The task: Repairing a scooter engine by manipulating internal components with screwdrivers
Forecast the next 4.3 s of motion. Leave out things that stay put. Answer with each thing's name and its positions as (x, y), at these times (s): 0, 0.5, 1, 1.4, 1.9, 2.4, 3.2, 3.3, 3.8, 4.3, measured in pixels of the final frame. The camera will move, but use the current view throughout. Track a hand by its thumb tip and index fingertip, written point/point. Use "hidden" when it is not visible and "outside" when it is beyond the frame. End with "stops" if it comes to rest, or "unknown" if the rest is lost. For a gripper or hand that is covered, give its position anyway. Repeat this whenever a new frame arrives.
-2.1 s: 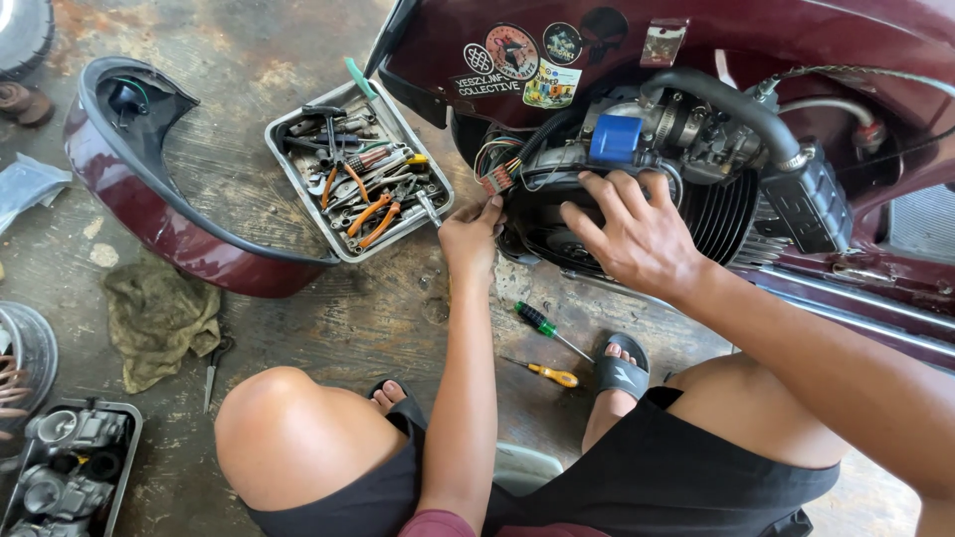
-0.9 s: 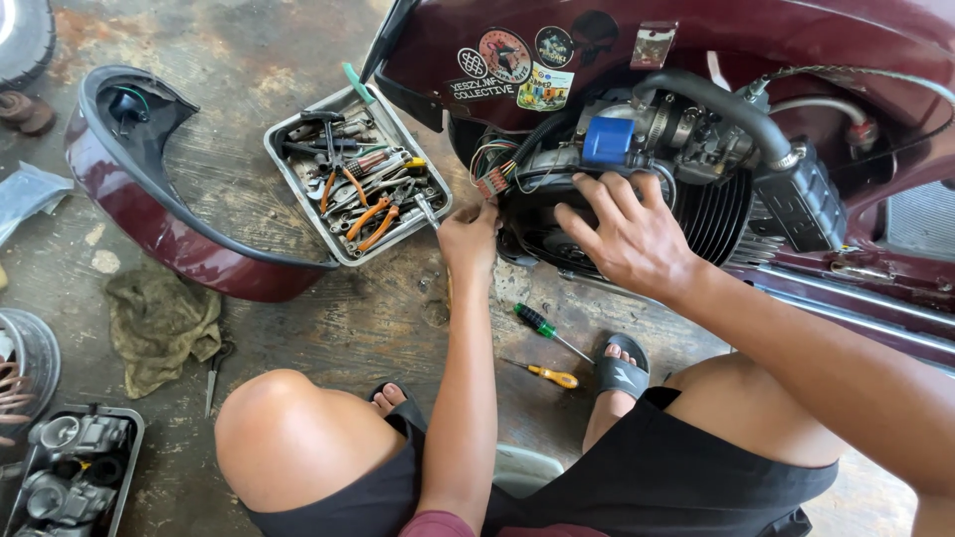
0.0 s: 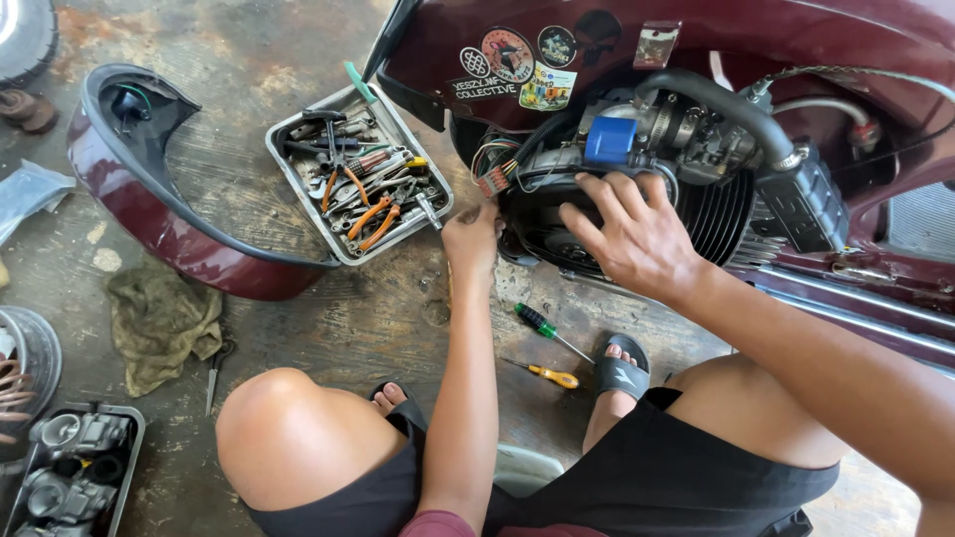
left hand: (494, 203)/(495, 209) (490, 203)/(493, 209) (492, 200)/(492, 209) (495, 198)/(495, 207) (494, 199)/(492, 204) (492, 203)/(493, 202) (484, 200)/(482, 201) (439, 213)/(437, 213) (413, 288)/(416, 284) (434, 278)/(430, 275)

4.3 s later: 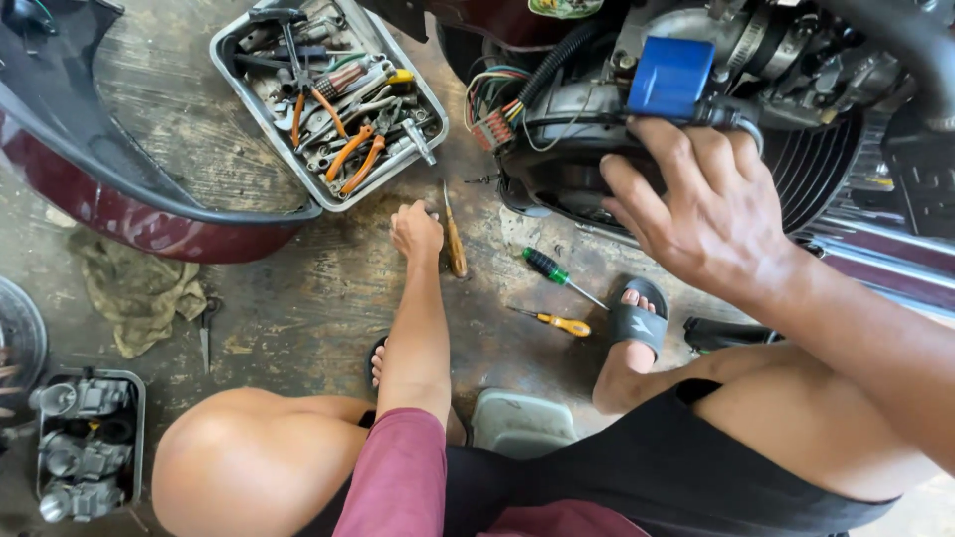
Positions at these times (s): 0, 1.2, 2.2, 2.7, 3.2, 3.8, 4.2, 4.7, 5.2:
small metal screw: (431, 215) (361, 121) (638, 139) (632, 137) (631, 131) (634, 129) (637, 130) stops
left hand: (432, 216)/(428, 212) (374, 121)/(350, 107) (611, 133)/(604, 127) (611, 132)/(604, 126) (606, 124)/(597, 119) (613, 126)/(600, 121) (607, 127)/(604, 122) stops
right hand: (613, 185)/(612, 148) (615, 192)/(615, 154) (623, 182)/(619, 143) (623, 182)/(615, 141) (626, 182)/(620, 146) (627, 185)/(621, 146) (627, 185)/(624, 147) (632, 186)/(634, 135) (633, 188)/(639, 127)

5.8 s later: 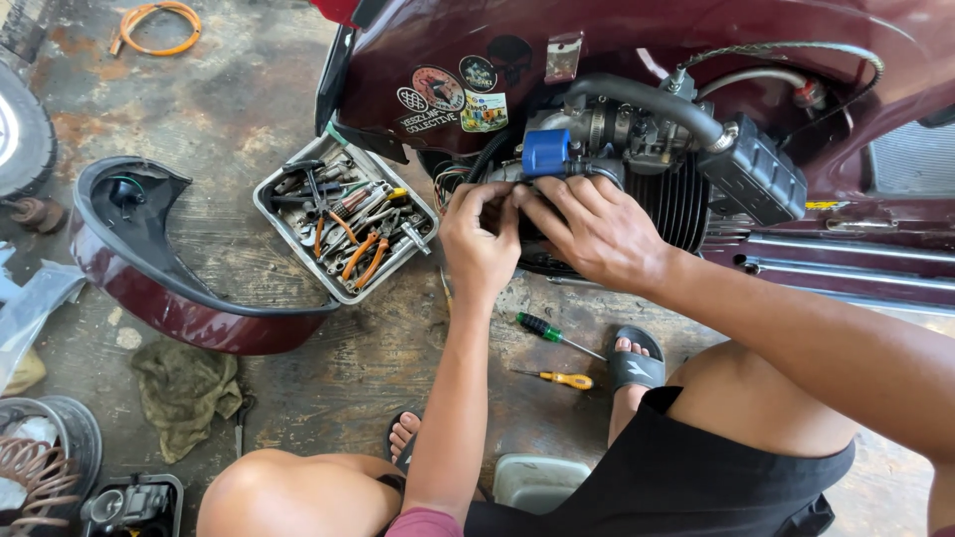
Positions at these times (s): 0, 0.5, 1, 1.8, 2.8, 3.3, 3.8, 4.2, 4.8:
wooden-handled screwdriver: (448, 295) (448, 295) (448, 295) (448, 295) (448, 295) (448, 295) (448, 295) (422, 296) (417, 312)
left hand: (515, 194)/(511, 191) (518, 197)/(514, 192) (515, 193)/(515, 187) (465, 188)/(473, 171) (460, 255)/(446, 233) (393, 278)/(396, 284) (436, 301)/(437, 296) (432, 304)/(432, 302) (431, 282)/(427, 283)
right hand: (546, 227)/(528, 188) (544, 225)/(529, 190) (548, 233)/(525, 187) (549, 233)/(525, 187) (523, 217)/(506, 194) (517, 211)/(518, 206) (461, 348)/(459, 339) (456, 341)/(464, 322) (479, 344)/(480, 331)

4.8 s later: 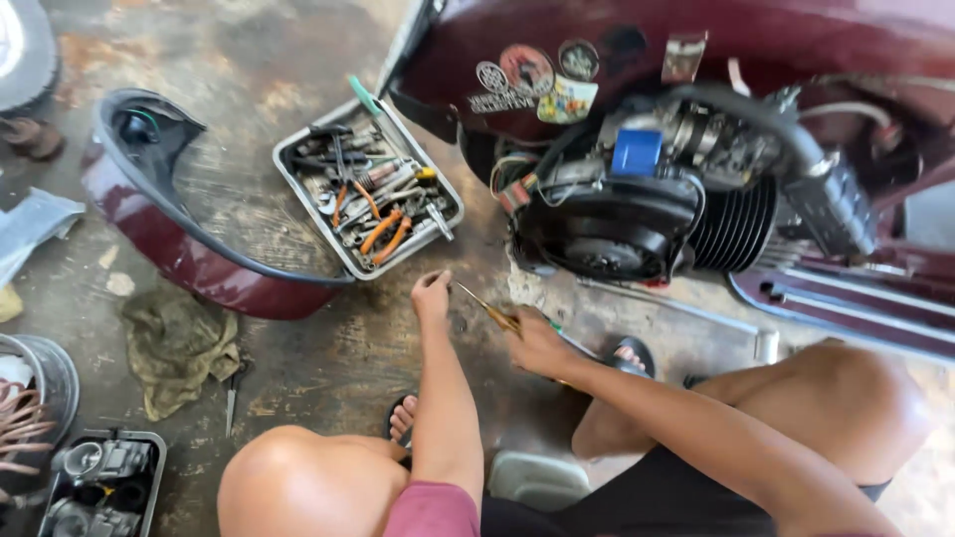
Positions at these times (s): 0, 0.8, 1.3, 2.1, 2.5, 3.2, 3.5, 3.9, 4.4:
wooden-handled screwdriver: (497, 316) (552, 335) (541, 324) (538, 311) (535, 314) (535, 321) (512, 326) (502, 330) (508, 319)
small metal screw: (449, 282) (462, 274) (477, 264) (489, 252) (484, 251) (491, 257) (500, 265) hidden hidden
left hand: (449, 274)/(444, 274) (459, 229)/(464, 230) (466, 257)/(476, 258) (485, 256)/(490, 240) (479, 256)/(484, 244) (487, 254)/(488, 250) (507, 259)/(497, 261) (512, 260)/(507, 257) (525, 256)/(524, 246)
right hand: (506, 347)/(506, 333) (550, 359)/(544, 338) (533, 358)/(542, 329) (517, 345)/(534, 323) (521, 347)/(535, 326) (525, 351)/(530, 329) (518, 342)/(508, 336) (519, 336)/(508, 329) (532, 318)/(526, 312)

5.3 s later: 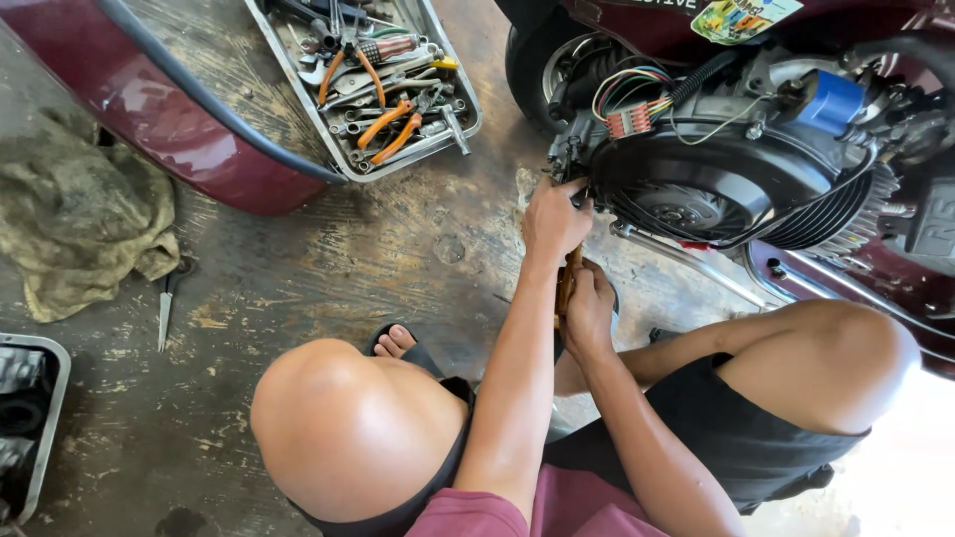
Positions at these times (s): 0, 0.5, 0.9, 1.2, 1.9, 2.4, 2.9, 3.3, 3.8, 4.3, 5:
left hand: (592, 203)/(588, 184) (590, 208)/(585, 187) (589, 212)/(578, 187) (578, 217)/(570, 210) (580, 234)/(570, 228) (581, 231)/(571, 226) (581, 233)/(567, 231) (574, 229)/(561, 228) (618, 200)/(586, 169) (624, 197)/(592, 152) (621, 195)/(594, 154)
right hand: (580, 270)/(571, 260) (569, 272)/(562, 264) (560, 268)/(567, 266) (580, 262)/(566, 264) (579, 263)/(561, 263) (572, 264)/(554, 262) (565, 263)/(556, 269) (572, 263)/(555, 266) (561, 264)/(553, 266) (572, 264)/(554, 264) (564, 264)/(557, 269)

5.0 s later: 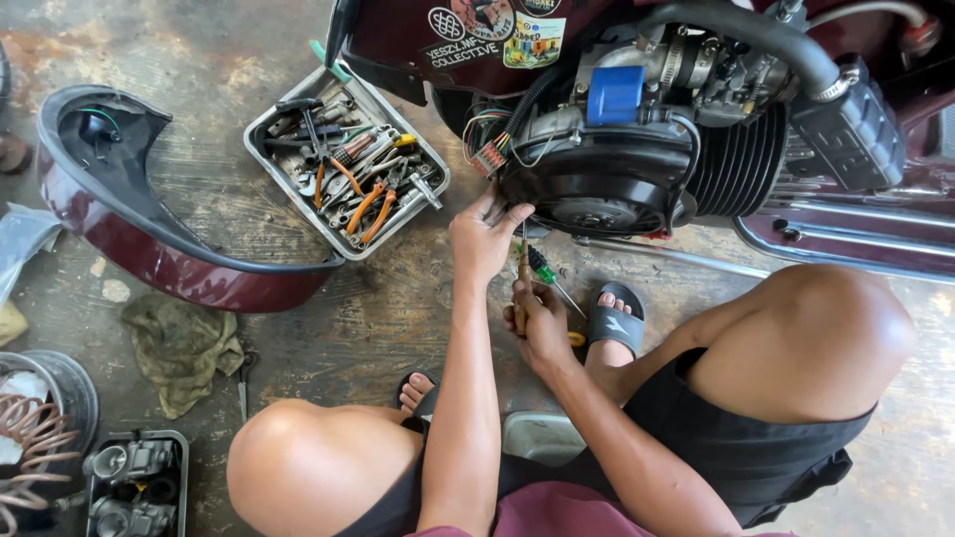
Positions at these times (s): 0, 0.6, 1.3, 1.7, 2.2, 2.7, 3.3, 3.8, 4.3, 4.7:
left hand: (537, 207)/(508, 177) (543, 211)/(500, 180) (541, 211)/(502, 177) (538, 211)/(505, 181) (536, 211)/(508, 186) (516, 191)/(503, 186) stops

